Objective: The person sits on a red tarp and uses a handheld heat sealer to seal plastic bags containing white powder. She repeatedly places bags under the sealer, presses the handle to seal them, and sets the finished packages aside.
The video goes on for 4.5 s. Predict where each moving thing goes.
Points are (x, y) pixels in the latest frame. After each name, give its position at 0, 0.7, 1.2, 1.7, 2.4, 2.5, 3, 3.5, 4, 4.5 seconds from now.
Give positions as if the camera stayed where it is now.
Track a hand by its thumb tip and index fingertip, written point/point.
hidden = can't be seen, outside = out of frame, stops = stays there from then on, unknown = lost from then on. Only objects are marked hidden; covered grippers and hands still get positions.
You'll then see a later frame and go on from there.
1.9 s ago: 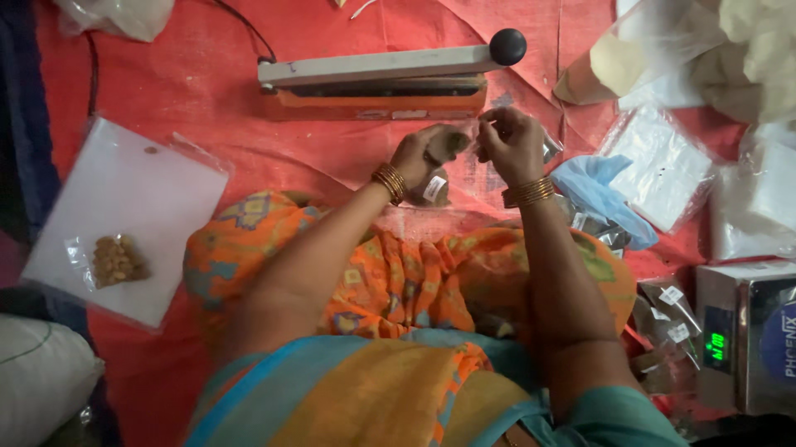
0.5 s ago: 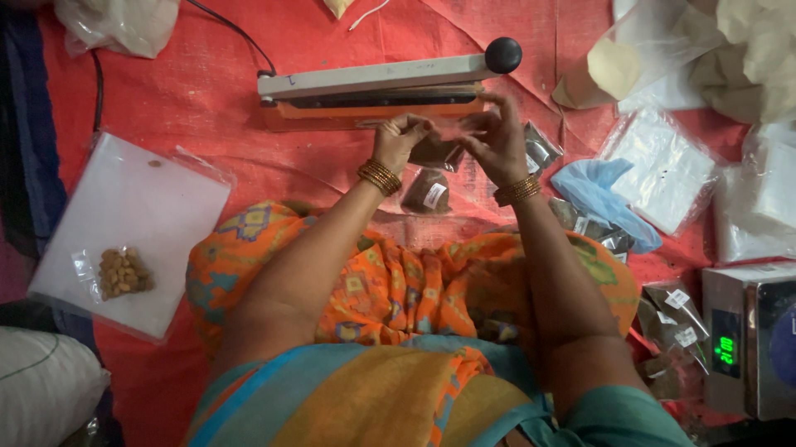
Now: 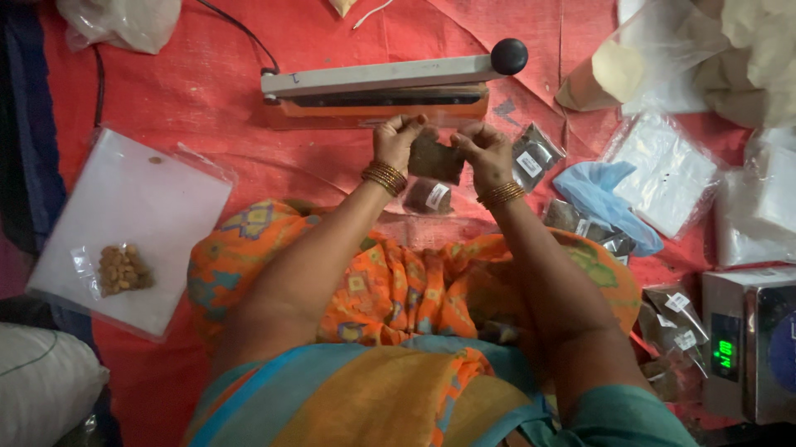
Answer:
orange and grey heat sealer: (379, 93) (379, 93) (372, 96) (374, 96) (373, 96) (374, 97) (361, 89) stops
small labelled packet of brown spice: (435, 155) (403, 141) (399, 134) (403, 135) (409, 136) (407, 135) (405, 136) (431, 150) (493, 138) (483, 128)
left hand: (424, 120)/(423, 123) (386, 107)/(384, 128) (386, 97)/(387, 119) (388, 99)/(387, 118) (392, 112)/(394, 113) (393, 112)/(396, 113) (410, 127)/(404, 118) (433, 159)/(433, 139) (418, 134)/(421, 119) (424, 138)/(424, 128)
right hand: (458, 138)/(463, 139) (461, 127)/(459, 124) (505, 58)/(498, 41) (485, 48)/(487, 39) (480, 52)/(483, 59) (480, 52)/(482, 59) (495, 120)/(524, 79) (460, 136)/(464, 117) (505, 134)/(503, 132) (456, 178)/(451, 164)

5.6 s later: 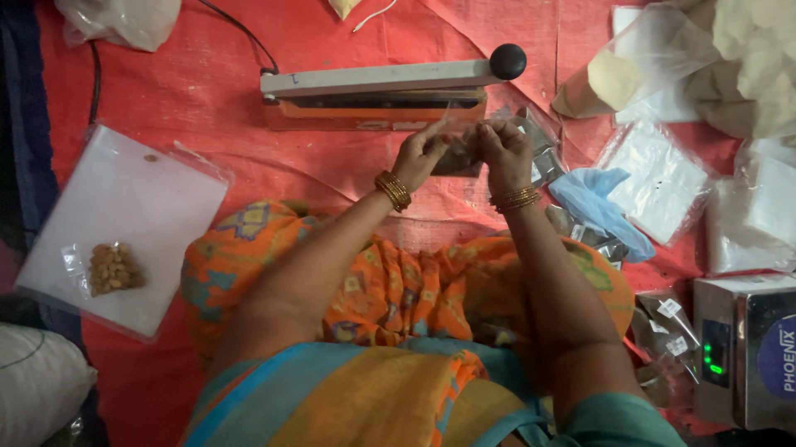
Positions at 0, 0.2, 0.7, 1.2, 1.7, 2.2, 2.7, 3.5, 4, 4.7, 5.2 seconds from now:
orange and grey heat sealer: (378, 96) (378, 96) (378, 96) (373, 98) (378, 96) (376, 97) (378, 91) (361, 87) stops
small labelled packet of brown spice: (456, 151) (453, 156) (414, 143) (407, 138) (408, 138) (405, 138) (407, 132) (431, 155) (439, 165) (509, 134) (513, 128)
left hand: (448, 146)/(449, 117) (438, 135)/(443, 127) (391, 112)/(397, 120) (384, 106)/(385, 123) (383, 106)/(386, 123) (384, 105)/(385, 125) (387, 105)/(390, 112) (422, 144)/(427, 142) (435, 153)/(442, 150) (415, 141)/(423, 140) (419, 158)/(425, 157)
right hand: (484, 129)/(476, 131) (481, 129)/(476, 130) (444, 143)/(442, 136) (487, 70)/(487, 54) (482, 59)/(476, 55) (479, 60)/(474, 61) (484, 91)/(497, 53) (454, 145)/(454, 138) (460, 151)/(462, 146) (527, 142)/(526, 140) (640, 248)/(646, 242)

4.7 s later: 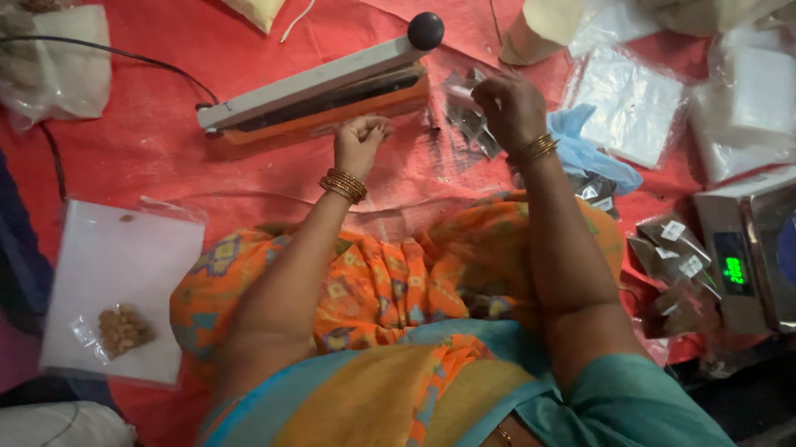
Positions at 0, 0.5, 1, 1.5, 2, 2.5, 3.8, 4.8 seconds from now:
small labelled packet of brown spice: (466, 94) (487, 80) stops
small labelled packet of brown spice: hidden hidden hidden hidden hidden hidden (673, 222) (427, 122)
blue plastic bag: (585, 149) (585, 149) (585, 149) (585, 149) (546, 94) (582, 92) (627, 121) (627, 121)
bunch of brown spice packets: (592, 191) (592, 191) (592, 191) (555, 164) (534, 144) stops
left hand: (380, 128)/(387, 125) (389, 143)/(395, 141) (394, 150)/(399, 149) (393, 154)/(398, 154) (392, 156)/(398, 156) (459, 223)/(473, 212) (528, 341)/(555, 322) (442, 140)/(440, 125)
right hand: (475, 96)/(474, 95) (631, 167)/(637, 159) (605, 204)/(625, 196) (549, 188)/(593, 155) (560, 130)/(569, 121) (632, 83)/(630, 82) (695, 220)/(699, 222) (467, 95)/(459, 83)

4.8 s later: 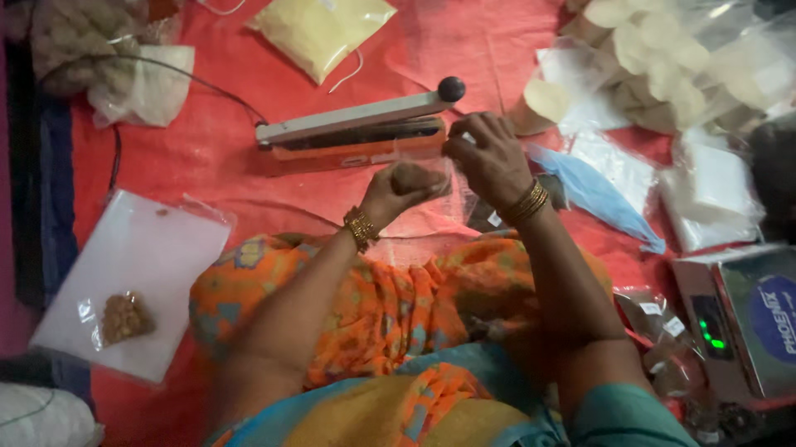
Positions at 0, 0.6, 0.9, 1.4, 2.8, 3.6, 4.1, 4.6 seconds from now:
orange and grey heat sealer: (354, 133) (354, 133) (354, 133) (354, 133) (351, 152) (347, 158) (348, 138) (348, 138)
small labelled packet of brown spice: (418, 178) (422, 178) (426, 184) (409, 190) (386, 187) (385, 186) (401, 196) (413, 220)
left hand: (431, 196)/(430, 183) (410, 164)/(416, 159) (406, 166)/(410, 166) (386, 165)/(385, 170) (364, 161)/(368, 172) (385, 180)/(378, 172) (402, 205)/(394, 192) (404, 219)/(401, 203)
right hand: (454, 157)/(447, 146) (440, 157)/(434, 158) (449, 150)/(443, 150) (425, 149)/(425, 150) (442, 105)/(439, 96) (433, 116)/(440, 96) (437, 206)/(438, 173) (435, 205)/(434, 202)

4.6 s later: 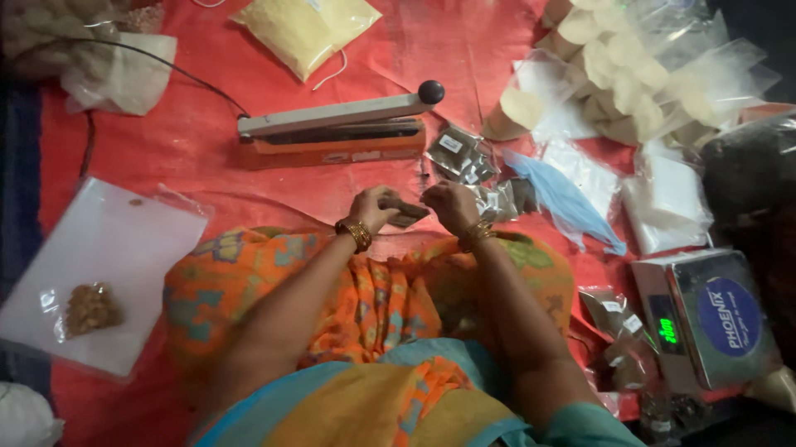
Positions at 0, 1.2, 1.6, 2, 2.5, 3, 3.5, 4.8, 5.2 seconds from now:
small labelled packet of brown spice: (405, 211) (476, 207) stops
small labelled packet of brown spice: hidden hidden hidden (642, 340) (647, 326) (548, 230) (417, 233) (430, 222) (420, 227)
left hand: (397, 209)/(395, 193) (398, 261)/(407, 249) (399, 260)/(407, 249) (398, 259)/(404, 248) (401, 256)/(407, 244) (432, 259)/(427, 220) (422, 233)/(426, 217) (420, 210)/(426, 202) (409, 213)/(414, 205)
right hand: (430, 196)/(429, 194) (622, 338)/(643, 334) (612, 333)/(629, 334) (624, 342)/(626, 341) (666, 326)/(671, 331) (575, 240)/(575, 246) (411, 260)/(416, 254) (458, 201)/(456, 201) (442, 207)/(439, 207)

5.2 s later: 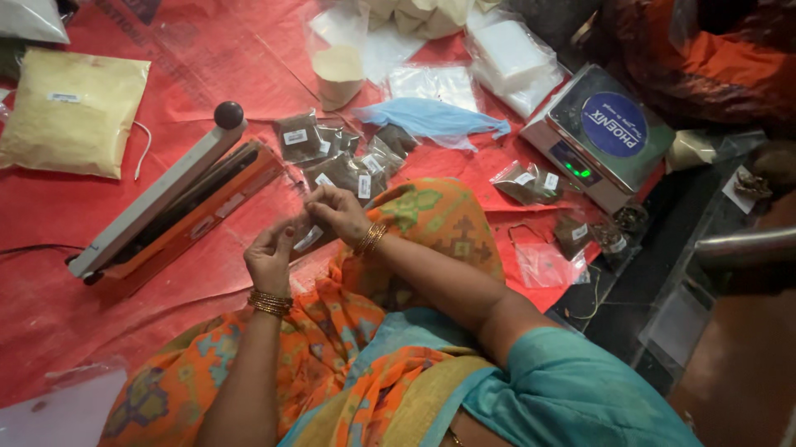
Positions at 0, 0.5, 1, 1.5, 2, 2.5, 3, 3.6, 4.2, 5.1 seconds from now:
left hand: (289, 231)/(289, 222) (283, 234)/(287, 234) (303, 235)/(308, 230) (292, 235)/(301, 234) (283, 234)/(291, 233) stops
right hand: (311, 206)/(309, 208) (322, 210)/(320, 211) (334, 209)/(334, 210) (336, 222)/(337, 221) (396, 186)/(399, 176) (397, 183)/(400, 170) stops

